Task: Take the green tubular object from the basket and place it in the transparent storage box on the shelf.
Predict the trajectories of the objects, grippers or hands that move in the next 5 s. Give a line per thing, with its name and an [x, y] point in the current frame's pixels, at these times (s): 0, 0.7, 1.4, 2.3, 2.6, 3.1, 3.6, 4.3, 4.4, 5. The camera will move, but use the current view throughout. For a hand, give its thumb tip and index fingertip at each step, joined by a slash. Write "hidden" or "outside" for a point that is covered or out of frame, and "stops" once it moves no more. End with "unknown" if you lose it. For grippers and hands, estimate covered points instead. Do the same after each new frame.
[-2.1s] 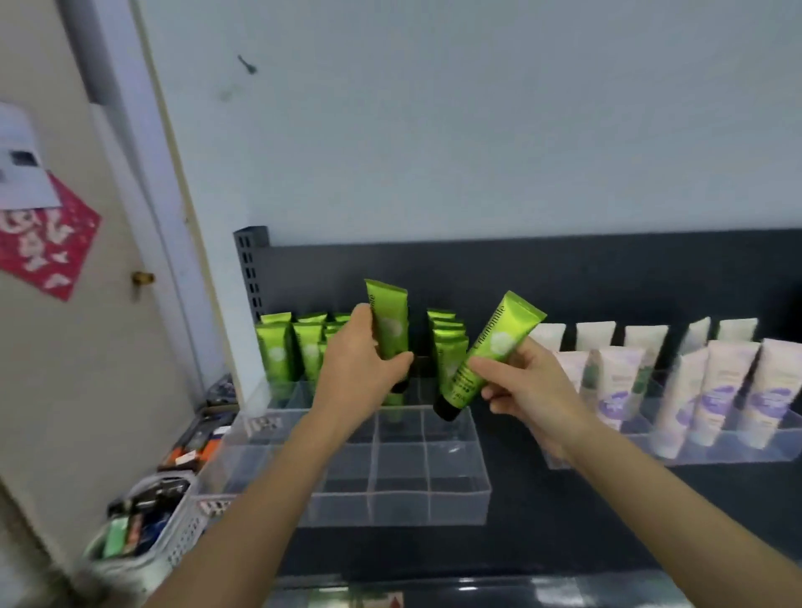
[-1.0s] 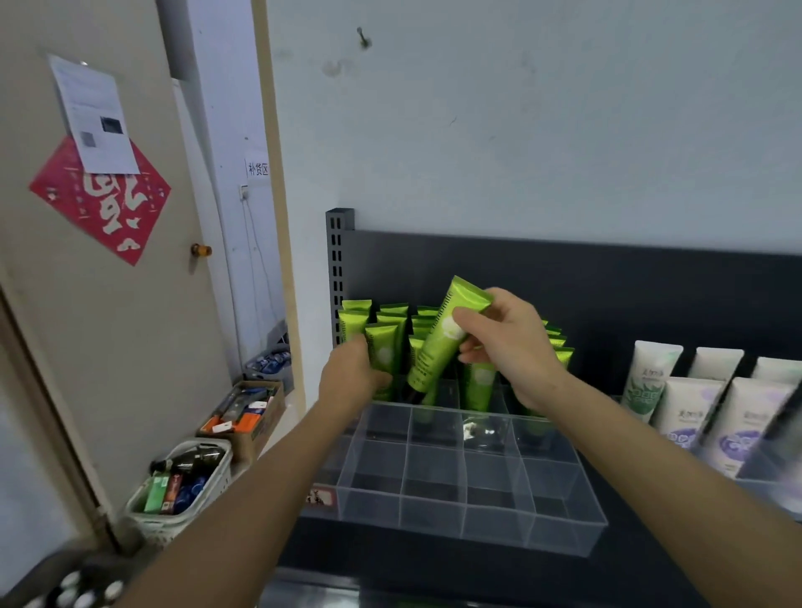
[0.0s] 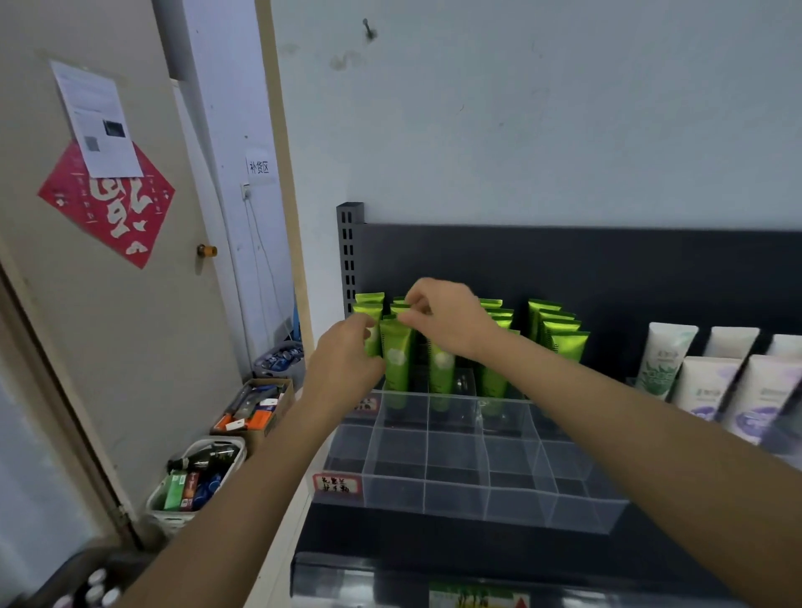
green tube with black cap: hidden hidden hidden hidden outside outside outside outside outside [648, 383]
green tube with black cap: hidden hidden hidden hidden hidden hidden outside outside outside [762, 385]
left hand: [381, 357]/[375, 320] outside outside outside outside outside outside outside outside [668, 398]/[648, 391]
right hand: [398, 310]/[407, 301] outside outside outside outside outside outside outside outside [736, 406]/[725, 400]

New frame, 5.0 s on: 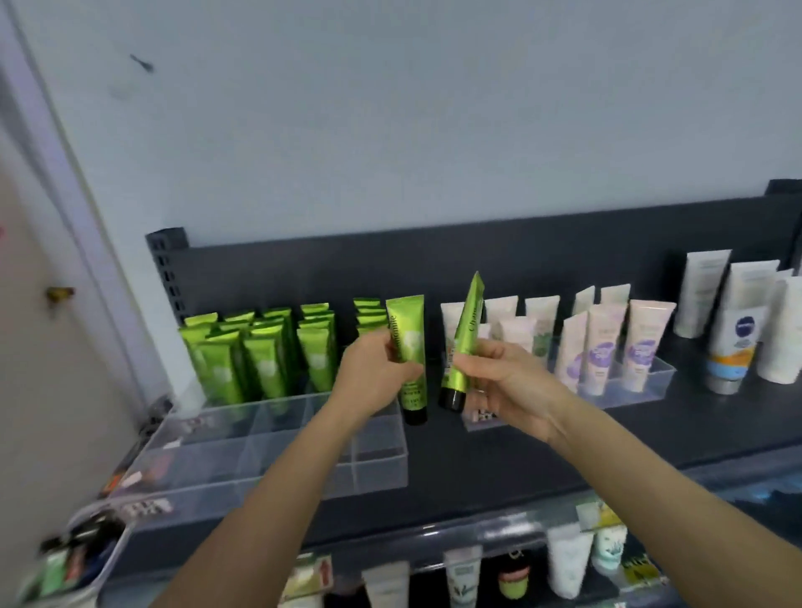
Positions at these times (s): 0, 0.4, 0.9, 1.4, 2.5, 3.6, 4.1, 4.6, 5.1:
green tube with black cap: [409, 356] [240, 350] [183, 358] [191, 370] [178, 377] stops
green tube with black cap: [464, 342] [354, 342] [252, 362] [191, 344] [223, 373] stops
left hand: [424, 365]/[407, 362] [252, 361]/[240, 353] [187, 372]/[179, 364] [192, 391]/[179, 384] [174, 365]/[156, 332] outside outside outside outside
right hand: [447, 362]/[446, 359] [323, 351]/[331, 351] [236, 344]/[240, 350] [181, 325]/[189, 327] [197, 317]/[187, 323] outside outside outside outside

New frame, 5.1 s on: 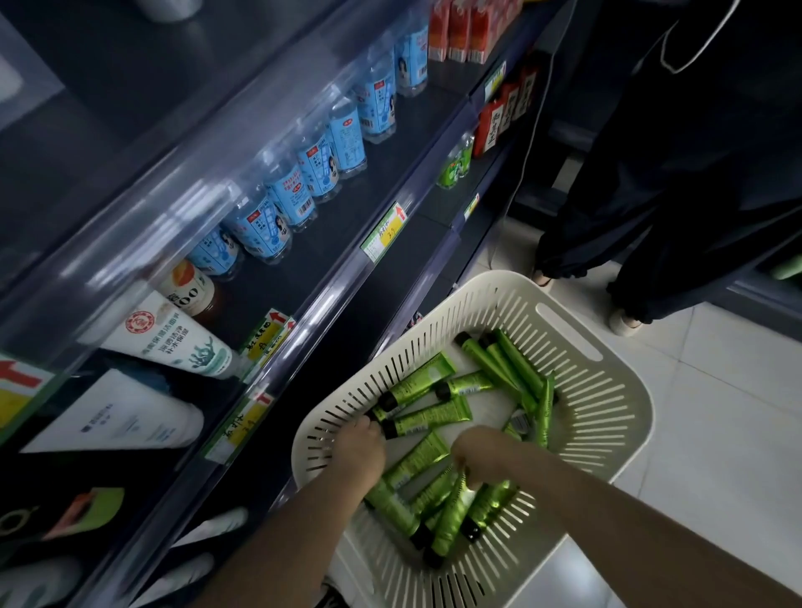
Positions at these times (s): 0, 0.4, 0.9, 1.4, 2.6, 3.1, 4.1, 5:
green tube with black cap: [393, 508] [411, 470] outside hidden hidden hidden hidden hidden
green tube with black cap: [452, 515] [453, 456] [47, 477] hidden hidden hidden hidden hidden
green tube with black cap: hidden hidden hidden hidden hidden hidden [435, 495] [463, 430]
left hand: [367, 451]/[371, 438] [398, 461]/[385, 447] [113, 434]/[104, 415] unknown
right hand: [471, 480]/[465, 468] [433, 397]/[444, 401] [145, 191]/[214, 234] unknown

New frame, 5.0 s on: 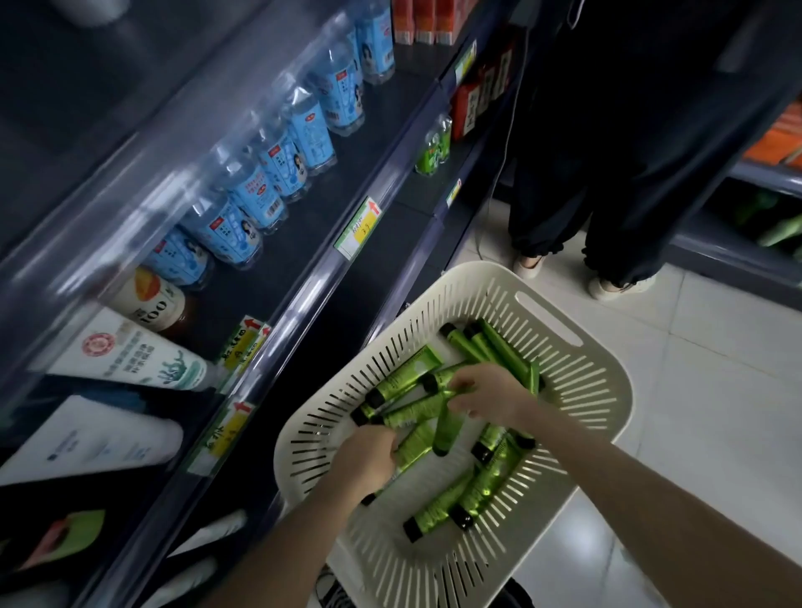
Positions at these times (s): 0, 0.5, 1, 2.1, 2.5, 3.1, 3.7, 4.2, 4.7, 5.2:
green tube with black cap: [403, 456] [417, 446] [374, 421] hidden hidden hidden hidden hidden hidden hidden
green tube with black cap: [449, 424] [472, 400] [432, 372] hidden hidden hidden hidden hidden hidden hidden
left hand: [390, 447]/[390, 456] [409, 444]/[418, 438] [388, 396]/[392, 382] unknown
right hand: [449, 403]/[448, 398] [476, 379]/[479, 378] [436, 340]/[449, 346] unknown

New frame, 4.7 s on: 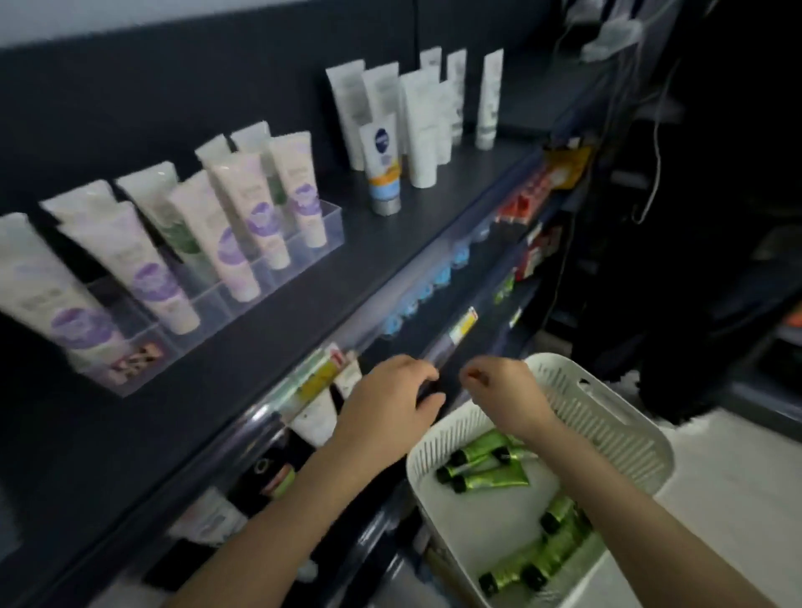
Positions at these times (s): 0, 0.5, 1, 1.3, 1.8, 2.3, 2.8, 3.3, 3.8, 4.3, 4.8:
green tube with black cap: [479, 448] [479, 448] [479, 448] [479, 448] [490, 451] [500, 460] [467, 396] [284, 337] outside outside outside
green tube with black cap: hidden hidden [598, 498] [579, 488] [568, 474] [559, 457] [512, 377] [294, 316] outside outside outside
left hand: [441, 393]/[435, 376] [503, 471]/[492, 469] [498, 476]/[492, 476] [499, 470]/[492, 476] [495, 470]/[483, 464] [505, 468]/[500, 461] [479, 384]/[480, 380] [268, 309]/[264, 286] outside outside outside
right hand: [469, 380]/[468, 389] [580, 489]/[578, 497] [599, 448]/[592, 442] [571, 454]/[573, 459] [582, 441]/[578, 446] [565, 418]/[566, 424] [510, 319]/[523, 335] [258, 217]/[290, 248] outside outside outside

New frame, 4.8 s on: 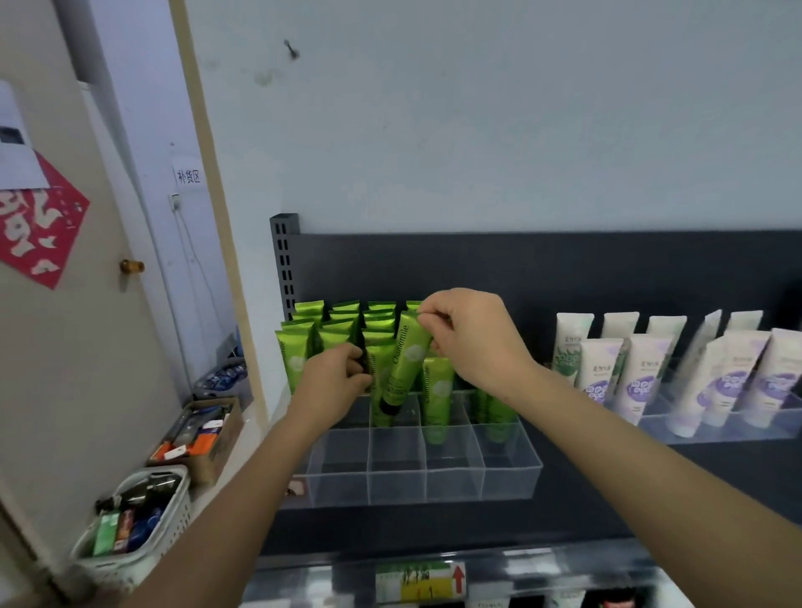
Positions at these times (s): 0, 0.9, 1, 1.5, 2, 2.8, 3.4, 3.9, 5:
green tube with black cap: [406, 362] [386, 390] stops
green tube with black cap: outside outside outside outside outside outside outside outside [777, 396]
left hand: [371, 373]/[362, 349] [462, 357]/[451, 310] [517, 362]/[505, 313] outside outside outside outside outside outside/[794, 400]
right hand: [427, 309]/[420, 327] [487, 329]/[479, 331] [547, 343]/[537, 345] outside outside outside outside outside outside

